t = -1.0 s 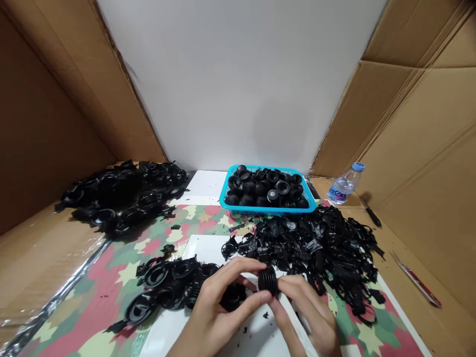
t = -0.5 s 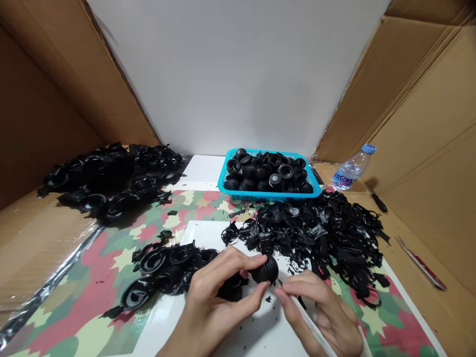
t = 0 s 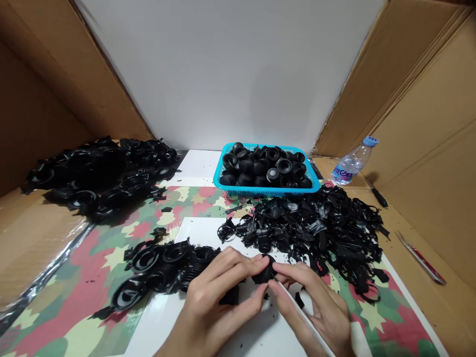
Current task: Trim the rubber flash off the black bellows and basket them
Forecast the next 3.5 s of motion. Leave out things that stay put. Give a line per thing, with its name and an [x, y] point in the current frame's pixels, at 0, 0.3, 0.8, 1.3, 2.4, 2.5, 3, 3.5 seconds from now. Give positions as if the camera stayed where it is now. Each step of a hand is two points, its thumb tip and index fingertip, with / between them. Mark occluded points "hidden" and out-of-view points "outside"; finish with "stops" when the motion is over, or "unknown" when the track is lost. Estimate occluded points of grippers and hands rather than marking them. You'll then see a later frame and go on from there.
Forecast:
white craft knife: [306, 321] [305, 319] [311, 313] [330, 320] [356, 311] [347, 316] [326, 329] [322, 321]
black rubber bellows: [264, 271] [263, 269] [263, 273] [265, 282] [268, 287] [270, 287] [264, 283] [264, 281]
left hand: [261, 285]/[271, 265] [259, 285]/[270, 264] [259, 285]/[273, 267] [259, 284]/[268, 277] [258, 295]/[264, 286] [256, 294]/[265, 282] [257, 289]/[266, 277] [257, 292]/[269, 291]
right hand: [278, 282]/[273, 271] [278, 281]/[270, 270] [281, 273]/[272, 273] [290, 281]/[287, 259] [319, 250]/[313, 242] [306, 262]/[300, 247] [280, 293]/[274, 278] [292, 269]/[284, 266]

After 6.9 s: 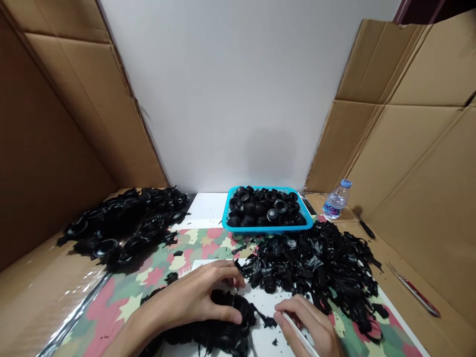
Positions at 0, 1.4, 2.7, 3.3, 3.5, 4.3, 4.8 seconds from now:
white craft knife: [300, 337] outside outside outside outside outside outside
sheet of untrimmed black bellows: [205, 322] [203, 317] [198, 312] [197, 308] [199, 309] [207, 312] [207, 307]
left hand: [245, 323]/[245, 295] outside/[234, 344] [235, 338]/[240, 346] [233, 343]/[235, 353] unknown
right hand: [281, 312]/[277, 318] [270, 345]/[257, 321] [255, 327]/[257, 354] [264, 322]/[259, 345] [265, 316]/[259, 337] [245, 355]/[248, 336] [262, 345]/[249, 344]

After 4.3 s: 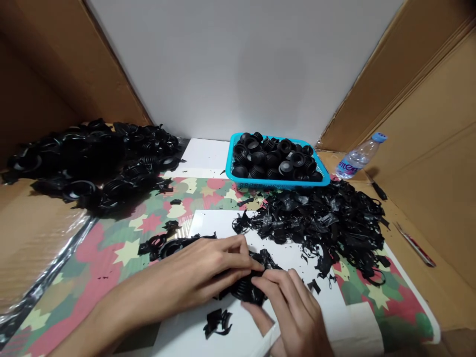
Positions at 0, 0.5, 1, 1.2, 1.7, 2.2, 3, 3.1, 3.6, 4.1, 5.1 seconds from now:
white craft knife: [268, 340] [275, 333] [258, 332] [274, 349] [275, 337] [272, 334] [282, 335] [291, 332] [290, 323] [289, 314] [340, 309]
black rubber bellows: [248, 289] [246, 288] [250, 278] [254, 300] [263, 290] [268, 287] [268, 290] [270, 293] [265, 304] [266, 282] [268, 285]
sheet of untrimmed black bellows: [208, 264] [207, 258] [198, 260] [196, 264] [206, 261] [214, 260] [211, 263] [209, 263] [211, 266] [217, 260] [216, 261]
left hand: [247, 272]/[262, 281] [257, 271]/[253, 282] [245, 253]/[254, 263] [243, 251]/[255, 259] [255, 270]/[265, 267] [251, 283]/[255, 280] [251, 283]/[244, 300] [248, 283]/[241, 302] [247, 296]/[241, 308] [260, 301]/[250, 276] [283, 292]/[264, 285]
right hand: [253, 299]/[254, 280] [270, 289]/[255, 288] [257, 287]/[259, 303] [265, 298]/[262, 324] [277, 292]/[258, 277] [277, 285]/[263, 286] [266, 287]/[265, 287] [268, 289]/[265, 290] [267, 302]/[260, 296] [278, 286]/[264, 271] [346, 304]/[297, 275]

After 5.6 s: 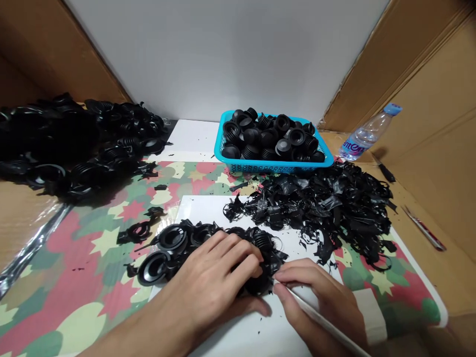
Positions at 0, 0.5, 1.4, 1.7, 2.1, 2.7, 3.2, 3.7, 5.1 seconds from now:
white craft knife: [324, 321] [326, 324] [326, 326] [300, 318] [320, 320] [328, 323] [313, 321] [305, 315] hidden
sheet of untrimmed black bellows: [202, 253] [205, 253] [206, 251] [206, 250] [209, 248] [210, 248] [210, 249] [211, 248] [200, 252]
left hand: [280, 303]/[258, 281] [264, 290]/[266, 274] [251, 277]/[261, 283] [253, 278]/[259, 285] [257, 286]/[272, 267] [248, 280]/[264, 280] [250, 282]/[265, 281] [243, 272]/[268, 277] [273, 306]/[269, 260]
right hand: [284, 284]/[278, 285] [285, 284]/[277, 285] [285, 284]/[267, 279] [285, 279]/[270, 268] [293, 279]/[285, 256] [304, 289]/[303, 272] [284, 285]/[283, 263] [284, 280]/[269, 270] [316, 284]/[294, 266]

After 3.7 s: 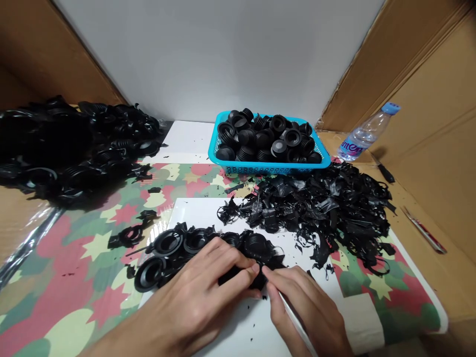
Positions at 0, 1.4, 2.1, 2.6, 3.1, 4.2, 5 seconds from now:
white craft knife: [297, 323] hidden [291, 330] [306, 334] hidden [377, 299] [373, 299]
black rubber bellows: [257, 280] [255, 284] [268, 282] [270, 290] hidden [297, 252] [280, 267]
sheet of untrimmed black bellows: [201, 255] [192, 259] [188, 258] [195, 256] [197, 251] [198, 256] [198, 256]
left hand: [236, 278]/[261, 283] [264, 315]/[263, 265] [251, 281]/[266, 272] [252, 286]/[248, 310] [241, 287]/[247, 303] [283, 259]/[308, 240] [275, 282]/[280, 264]
right hand: [278, 286]/[262, 277] [310, 292]/[287, 272] [274, 274]/[261, 267] [287, 283]/[271, 284] unknown

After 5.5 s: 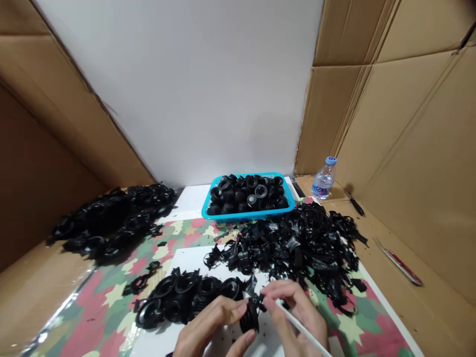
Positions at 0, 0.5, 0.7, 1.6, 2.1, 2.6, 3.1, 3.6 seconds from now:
white craft knife: [301, 328] [302, 337] [322, 338] outside stops
black rubber bellows: [250, 310] [259, 315] [255, 308] [254, 307] [251, 315] [256, 329] [247, 334] [254, 319]
right hand: [271, 295]/[267, 307] [274, 281]/[270, 289] [276, 290]/[274, 297] [307, 284]/[283, 260] [259, 307]/[249, 303] [259, 315]/[250, 322] [296, 289]/[290, 297] [316, 256]/[314, 257]

